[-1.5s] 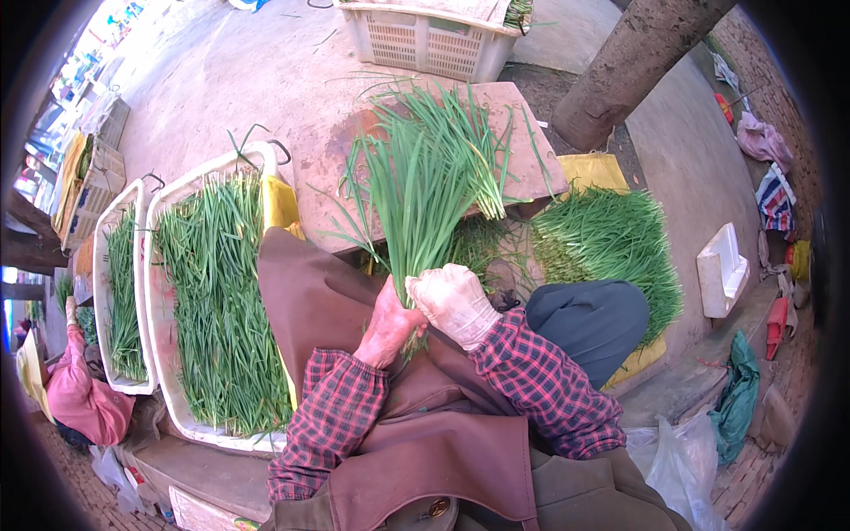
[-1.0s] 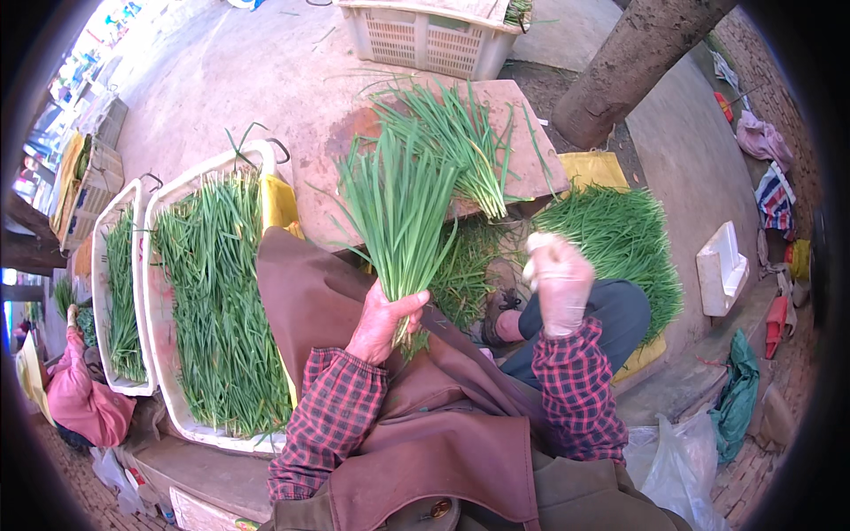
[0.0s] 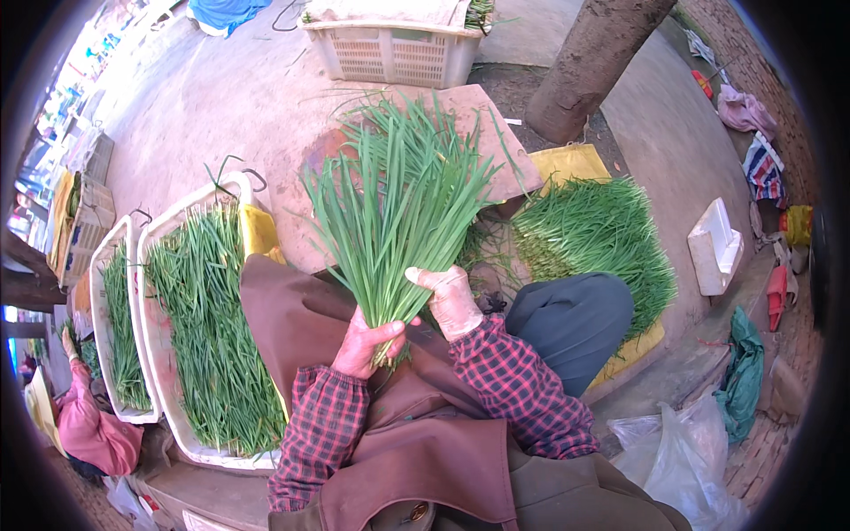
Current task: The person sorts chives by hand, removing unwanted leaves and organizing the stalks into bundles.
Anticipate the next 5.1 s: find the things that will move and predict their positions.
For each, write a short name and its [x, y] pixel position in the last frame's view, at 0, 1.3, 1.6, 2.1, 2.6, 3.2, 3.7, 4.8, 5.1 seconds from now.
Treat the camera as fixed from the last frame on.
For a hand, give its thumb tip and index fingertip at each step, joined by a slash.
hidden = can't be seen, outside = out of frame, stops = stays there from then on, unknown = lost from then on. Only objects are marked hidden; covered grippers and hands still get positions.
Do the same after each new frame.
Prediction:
bunch of green chives: [386, 242] [420, 194] [286, 220] [217, 239] [307, 238] [322, 272] [326, 353] [323, 334] [321, 335]
left hand: [401, 323]/[400, 297] [436, 306]/[383, 245] [321, 264]/[325, 254] [266, 268]/[266, 262] [358, 286]/[362, 273] [353, 360]/[356, 341] [331, 445]/[338, 421] [337, 426]/[337, 404] [335, 426]/[333, 402]
right hand: [413, 270]/[403, 266] [398, 235]/[385, 232] [358, 220]/[354, 218] [368, 268]/[358, 268] [376, 314]/[367, 317] [412, 322]/[400, 324] [448, 282]/[431, 286] [370, 320]/[368, 331] [393, 313]/[385, 312]

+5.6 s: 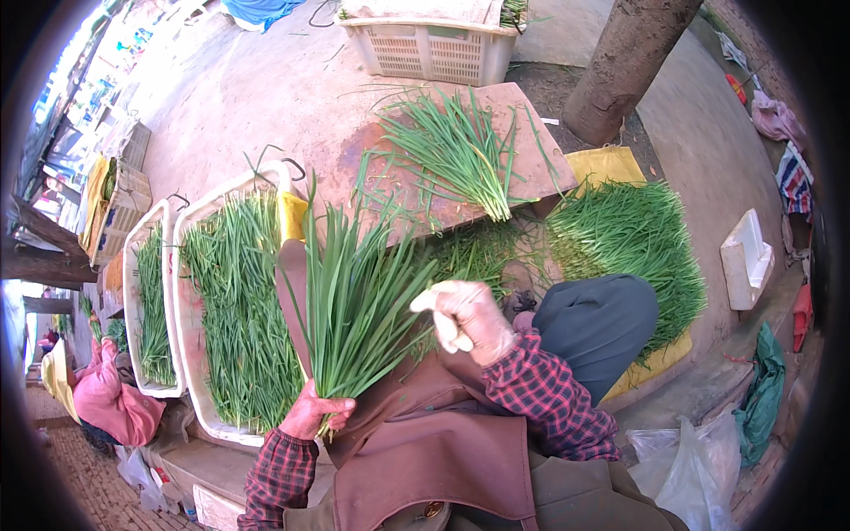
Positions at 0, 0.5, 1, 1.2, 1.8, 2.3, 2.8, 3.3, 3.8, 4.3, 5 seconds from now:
bunch of green chives: [351, 316] [416, 228] [473, 231] [494, 228] [670, 164] [674, 304] [662, 297] hidden hidden hidden hidden
bunch of green chives: [460, 155] [460, 155] [460, 155] [460, 155] [460, 155] [460, 155] [460, 155] [460, 155] [460, 155] [451, 152] [407, 210]
left hand: [354, 405]/[350, 387] [338, 297]/[332, 266] [387, 299]/[392, 267] [399, 298]/[406, 262] [420, 251]/[411, 197] [407, 284]/[398, 252] [393, 302]/[384, 269] [398, 311]/[393, 279] [435, 287]/[433, 263] [439, 281]/[439, 274] [447, 261]/[446, 259]
right hand: [433, 300]/[421, 308] [385, 326]/[375, 297] [425, 282]/[402, 265] [438, 276]/[416, 252] [650, 149]/[635, 142] [656, 291]/[652, 303] [646, 297]/[653, 307] [618, 305]/[633, 301] [626, 212]/[622, 206] [483, 205]/[494, 217] [428, 290]/[442, 297]

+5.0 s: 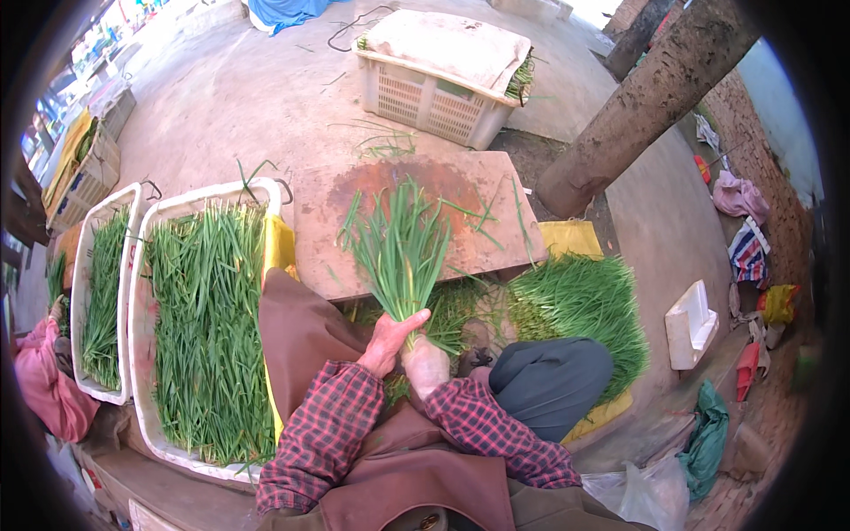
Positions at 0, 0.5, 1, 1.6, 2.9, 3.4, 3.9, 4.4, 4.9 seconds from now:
bunch of green chives: [402, 263] [407, 262] [447, 218] [388, 195] [321, 302] [292, 294] [308, 300] [286, 292] [293, 291]
left hand: [424, 315]/[420, 311] [424, 330]/[419, 323] [427, 337]/[407, 259] [421, 219]/[412, 202] [286, 258]/[293, 261] [250, 259]/[262, 261] [270, 261]/[278, 259] [244, 254]/[251, 255] [253, 249]/[255, 249]
right hand: [399, 339]/[409, 346] [443, 299]/[440, 290] [424, 259]/[417, 253] [385, 248]/[390, 217] [450, 279]/[441, 277] [478, 290]/[469, 287] [403, 295]/[387, 300] [425, 302]/[419, 285] [468, 289]/[461, 288]

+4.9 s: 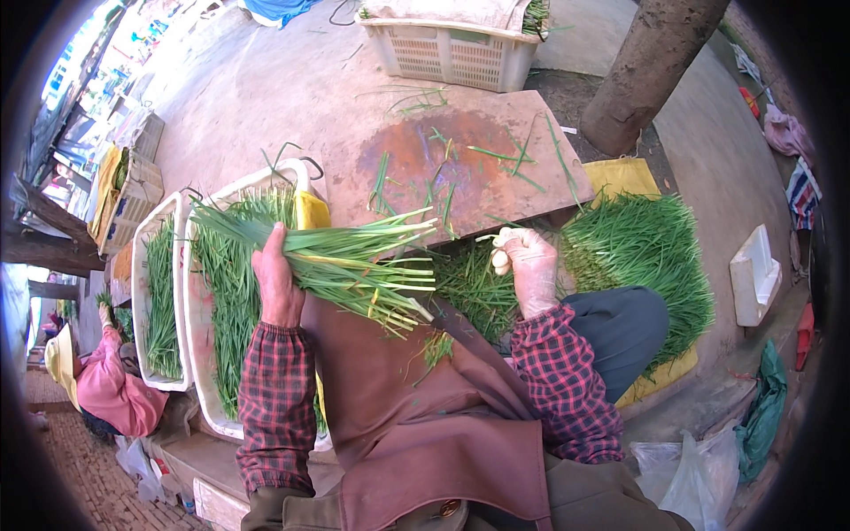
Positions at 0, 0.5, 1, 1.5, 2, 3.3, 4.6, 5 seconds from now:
bunch of green chives: [332, 260] [342, 261] [328, 252] [312, 248] [330, 250] [344, 243] [333, 226] [338, 230]
left hand: [279, 227]/[284, 227] [295, 222]/[301, 221] [273, 225]/[273, 223] [256, 228]/[263, 229] [280, 221]/[285, 220] [292, 219]/[299, 217] [277, 225]/[287, 221] [283, 226]/[293, 223]
right hand: [502, 237]/[496, 237] [406, 265]/[408, 262] [435, 274]/[431, 280] [453, 277]/[456, 263] [391, 256]/[398, 253] [391, 276]/[400, 267] [469, 290]/[467, 296] [409, 272]/[426, 233]

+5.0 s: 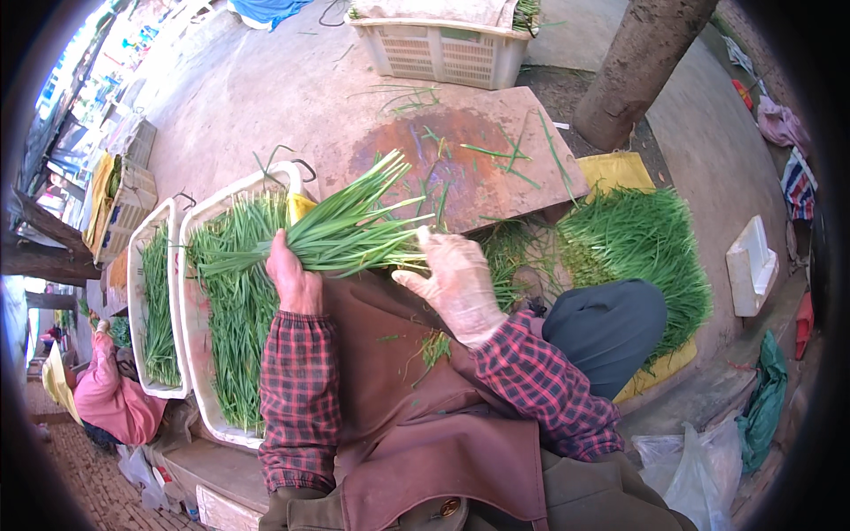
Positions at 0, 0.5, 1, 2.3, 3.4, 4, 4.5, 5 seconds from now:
bunch of green chives: [332, 232] [345, 256] [338, 249] [339, 248] [340, 248] [338, 247] [337, 245] [344, 239]
left hand: [277, 230]/[287, 226] [309, 223]/[310, 222] [281, 229]/[295, 229] [281, 227]/[294, 225] [280, 224]/[292, 223] [282, 224]/[295, 223] [289, 227]/[297, 224] [285, 239]/[301, 227]
right hand: [405, 272]/[421, 232] [421, 222]/[414, 225] [503, 236]/[496, 235] [445, 302]/[447, 293] [539, 211]/[527, 207] [434, 259]/[436, 249] [428, 275]/[430, 271] [426, 292]/[423, 279]

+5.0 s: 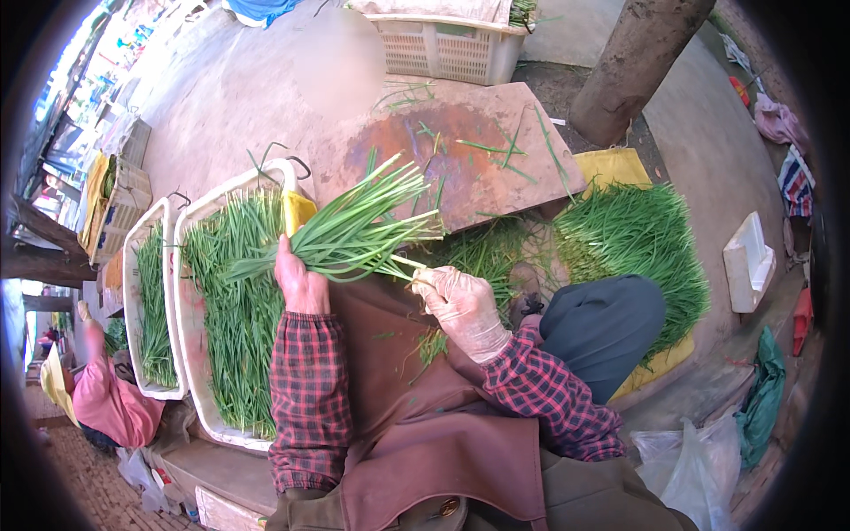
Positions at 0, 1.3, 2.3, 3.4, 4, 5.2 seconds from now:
bunch of green chives: [340, 235] [341, 229] [323, 233] [317, 233] [312, 230] [328, 237]
left hand: [281, 235]/[296, 224] [287, 231]/[304, 220] [263, 221]/[281, 215] [250, 233]/[265, 227] [248, 229]/[265, 219] [267, 231]/[285, 222]
right hand: [423, 288]/[420, 276] [460, 239]/[459, 246] [433, 267]/[420, 266] [438, 283]/[426, 277] [448, 257]/[449, 240] [409, 257]/[409, 239]

